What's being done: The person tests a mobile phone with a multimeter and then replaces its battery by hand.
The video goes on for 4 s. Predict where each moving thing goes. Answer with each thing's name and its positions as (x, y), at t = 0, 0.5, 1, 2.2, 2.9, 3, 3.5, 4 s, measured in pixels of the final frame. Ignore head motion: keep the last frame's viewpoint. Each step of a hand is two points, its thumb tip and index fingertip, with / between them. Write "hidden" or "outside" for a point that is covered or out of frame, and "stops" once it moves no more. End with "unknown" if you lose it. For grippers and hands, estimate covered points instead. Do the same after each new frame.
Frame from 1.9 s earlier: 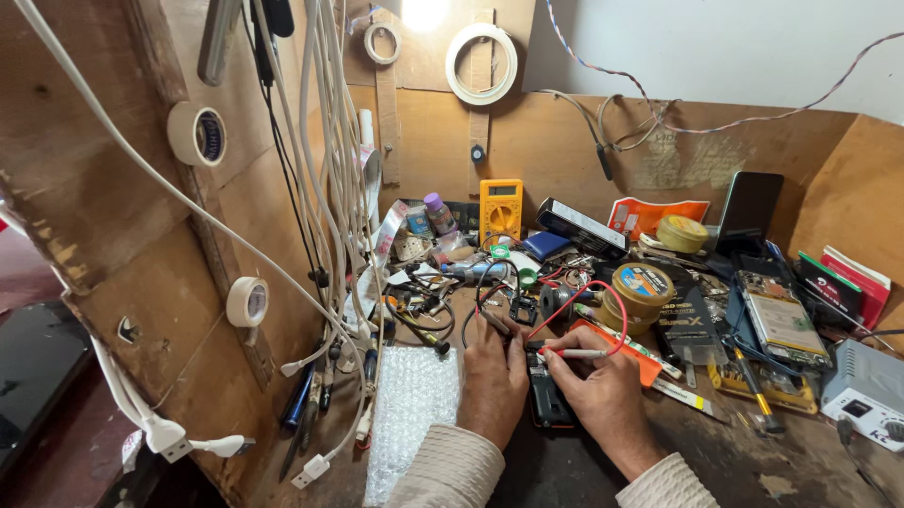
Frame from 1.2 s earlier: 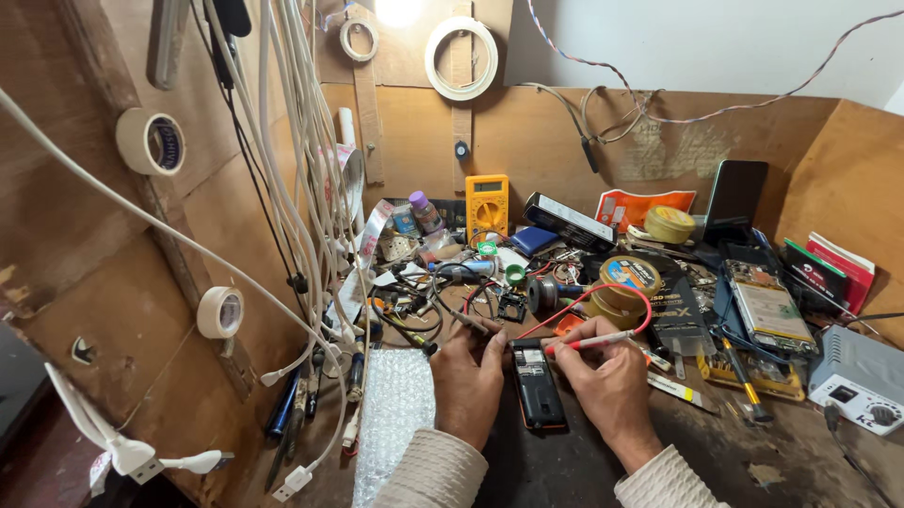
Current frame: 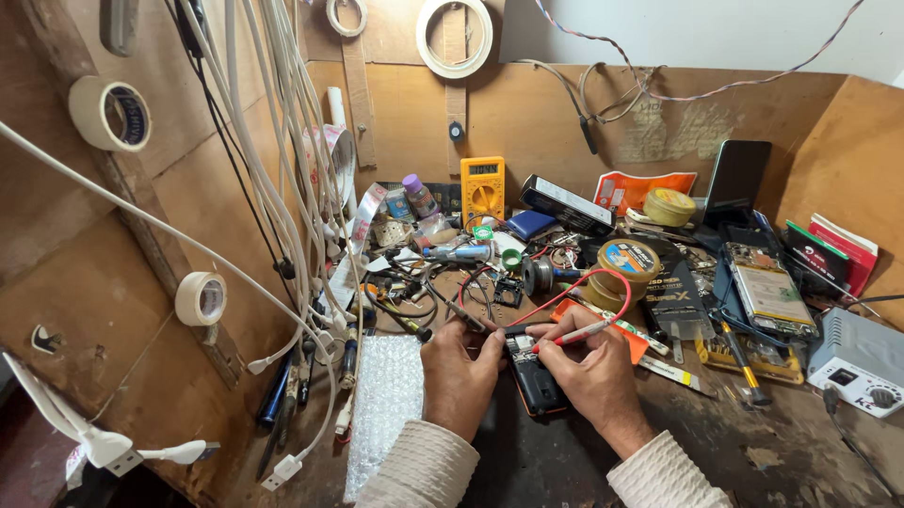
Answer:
right hand: (539, 343)/(550, 350) (541, 334)/(546, 339) (529, 333)/(535, 336) (532, 334)/(537, 337) (533, 333)/(537, 333) (532, 334)/(534, 336) stops

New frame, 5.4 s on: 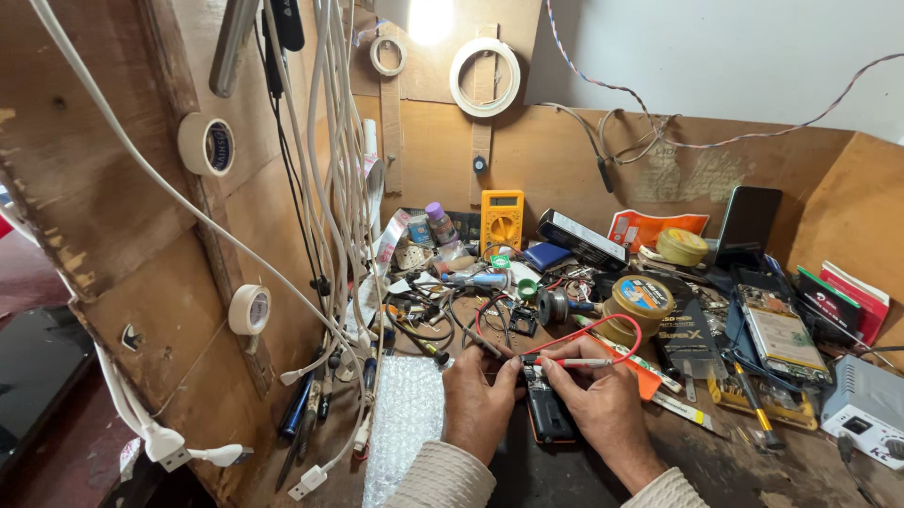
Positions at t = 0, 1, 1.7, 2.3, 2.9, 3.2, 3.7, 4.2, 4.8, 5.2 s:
red multimeter probe: (575, 363) (571, 362) (584, 355) (540, 352) (485, 363) (482, 338) (494, 344) stops
black multimeter probe: (486, 346) (480, 349) (479, 346) (519, 323) (602, 329) (597, 338) (595, 351) (597, 352) (588, 352) (586, 352)
left hand: (518, 361)/(517, 360) (512, 361)/(510, 360) (505, 354)/(505, 353) (530, 351)/(522, 348) (487, 335)/(469, 326) (494, 337)/(488, 325) (511, 348)/(503, 347) (519, 349)/(508, 352) stops
right hand: (546, 364)/(547, 365) (538, 364)/(540, 365) (553, 354)/(553, 349) (544, 366)/(532, 347) (596, 331)/(584, 342) (570, 351)/(570, 340) (562, 361)/(555, 359) (560, 363)/(555, 360) (555, 357)/(550, 353) (552, 358)/(550, 356)

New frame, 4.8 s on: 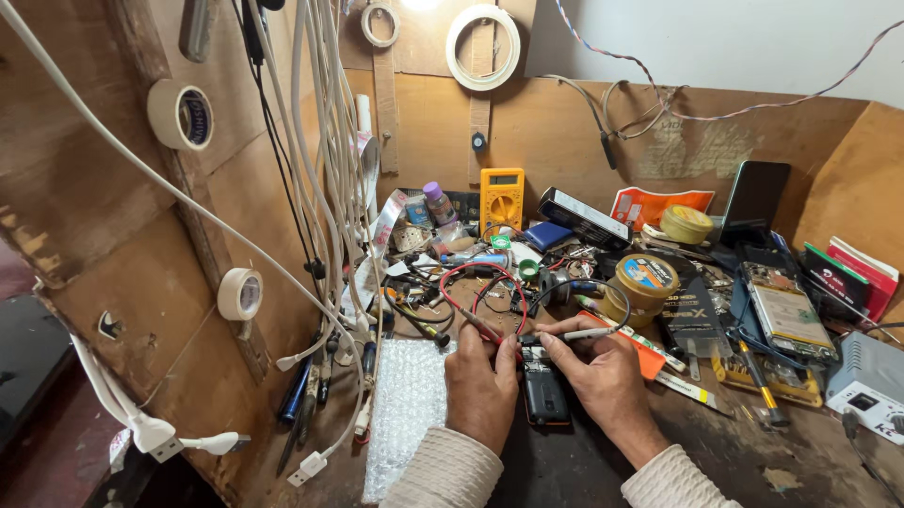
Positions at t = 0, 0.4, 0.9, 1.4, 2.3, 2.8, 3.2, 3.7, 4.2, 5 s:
orange and black keypad phone: (542, 384) (542, 384) (542, 384) (542, 384) (542, 384) (561, 363) (584, 327) (580, 378) (568, 399) (551, 397)
red multimeter probe: (486, 330) (485, 331) (489, 327) (482, 321) (465, 314) stops
black multimeter probe: (578, 334) (577, 335) (579, 336) (598, 331) (484, 317) stops
left hand: (510, 337)/(499, 338) (510, 339)/(498, 338) (512, 337)/(502, 336) (507, 330)/(503, 334) (504, 332)/(482, 320) (555, 396)/(526, 365) (580, 335)/(567, 332) (581, 335)/(577, 343) (550, 342)/(564, 354) (545, 359)/(538, 341)
right hand: (547, 339)/(543, 335) (545, 340)/(542, 338) (549, 340)/(546, 337) (562, 331)/(560, 322) (575, 327)/(571, 335) (596, 337)/(592, 341) (769, 359)/(775, 357) (731, 373)/(744, 379) (695, 382)/(725, 396) (613, 343)/(621, 343)

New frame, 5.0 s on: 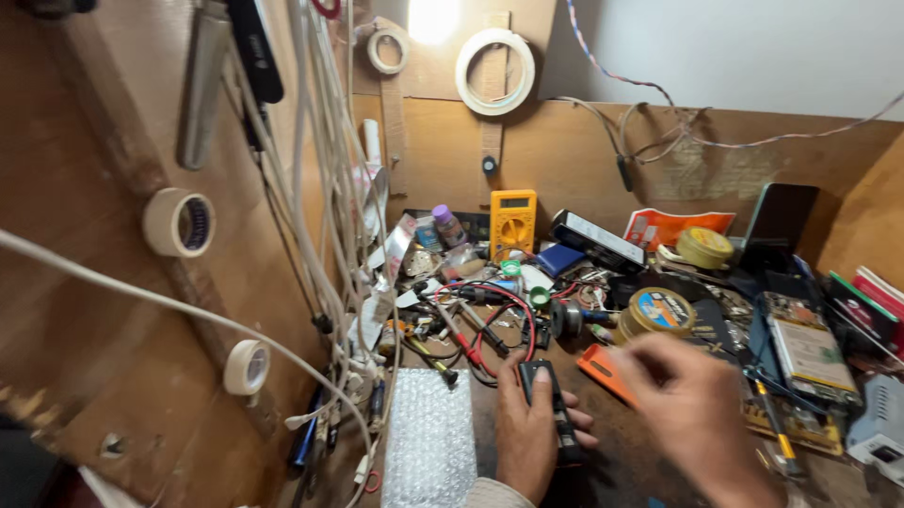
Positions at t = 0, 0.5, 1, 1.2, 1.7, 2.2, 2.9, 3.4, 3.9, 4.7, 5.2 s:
orange and black keypad phone: (552, 412) (558, 384) (552, 416) (554, 416) (556, 422) (556, 423) (558, 425) (541, 408) (550, 402) (563, 399) (564, 397)
yellow-green screwdriver with black cap: (429, 360) (429, 360) (545, 325) (620, 371) (622, 346) (576, 344) (574, 348) (597, 380) (585, 391) stops
left hand: (545, 372)/(536, 352) (546, 380)/(532, 353) (555, 387)/(551, 371) (559, 391)/(558, 370) (565, 397)/(563, 375) (564, 399)/(566, 375) (569, 401)/(571, 379) (518, 365)/(539, 351) (542, 374)/(552, 367) (551, 371)/(554, 365) (554, 368)/(553, 356)
right hand: (614, 357)/(621, 355) (452, 386)/(470, 375) (565, 309)/(566, 305) (635, 330)/(643, 322) (615, 357)/(651, 313) (572, 359)/(600, 312) (570, 363)/(597, 310) (612, 392)/(622, 354) (644, 398)/(647, 378) (621, 404)/(629, 401) (717, 394)/(718, 391)

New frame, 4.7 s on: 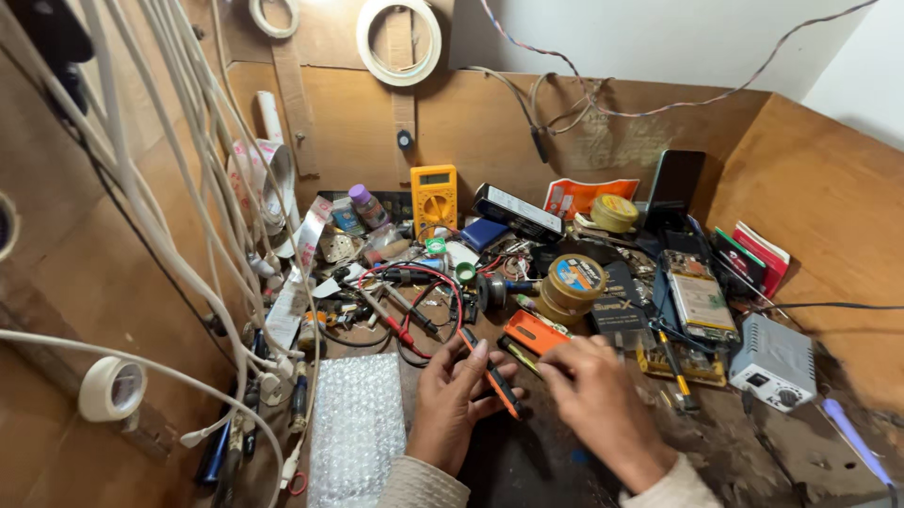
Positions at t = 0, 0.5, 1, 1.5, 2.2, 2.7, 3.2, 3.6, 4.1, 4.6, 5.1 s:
orange and black keypad phone: (490, 374) (491, 372) (491, 374) (481, 366) (466, 366) (461, 371) (456, 366) (454, 364) (464, 366) (473, 368) (499, 366)
flat metal blade with yellow and white handle: (605, 385) (605, 385) (602, 362) (597, 375) (508, 408) (480, 402) (502, 410) (473, 397) (505, 393) (505, 388) (542, 402)
left hand: (476, 349)/(480, 343) (478, 345)/(478, 334) (479, 346)/(483, 340) (472, 344)/(468, 332) (457, 344)/(440, 321) (456, 346)/(442, 320) (456, 344)/(440, 320) (459, 338)/(440, 322) (441, 333)/(444, 321) (468, 341)/(454, 322) (478, 367)/(463, 327)
right hand: (543, 369)/(550, 365) (625, 347)/(626, 344) (597, 373)/(614, 368) (593, 363)/(588, 359) (503, 396)/(504, 370) (502, 399)/(496, 385) (500, 396)/(501, 376) (498, 399)/(495, 376) (514, 385)/(510, 371) (522, 388)/(519, 384) (546, 379)/(542, 380)

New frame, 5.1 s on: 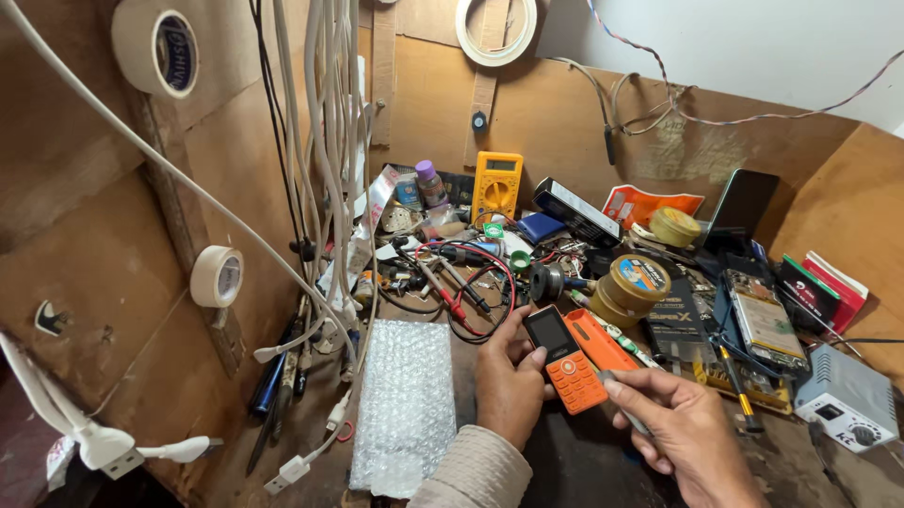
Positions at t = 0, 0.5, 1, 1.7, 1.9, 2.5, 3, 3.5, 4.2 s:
orange and black keypad phone: (565, 360) (546, 360) (544, 360) (554, 352) (555, 353) (560, 353) (551, 349) (544, 348) (543, 344)
flat metal blade with yellow and white handle: (624, 404) (610, 392) (576, 381) (595, 375) (592, 383) (615, 413) (582, 359) (588, 361) (589, 360)
left hand: (543, 355)/(534, 312) (548, 333)/(517, 312) (543, 338)/(518, 311) (582, 381)/(536, 299) (591, 401)/(539, 299) (583, 407)/(543, 301) (577, 395)/(540, 306) (582, 383)/(534, 306) (584, 383)/(535, 301)
right hand: (613, 385)/(605, 385) (591, 388)/(597, 372) (574, 382)/(572, 385) (590, 377)/(587, 375) (591, 384)/(588, 383) (600, 384)/(588, 386) (575, 357)/(575, 351) (572, 355)/(580, 340) (574, 347)/(579, 340)

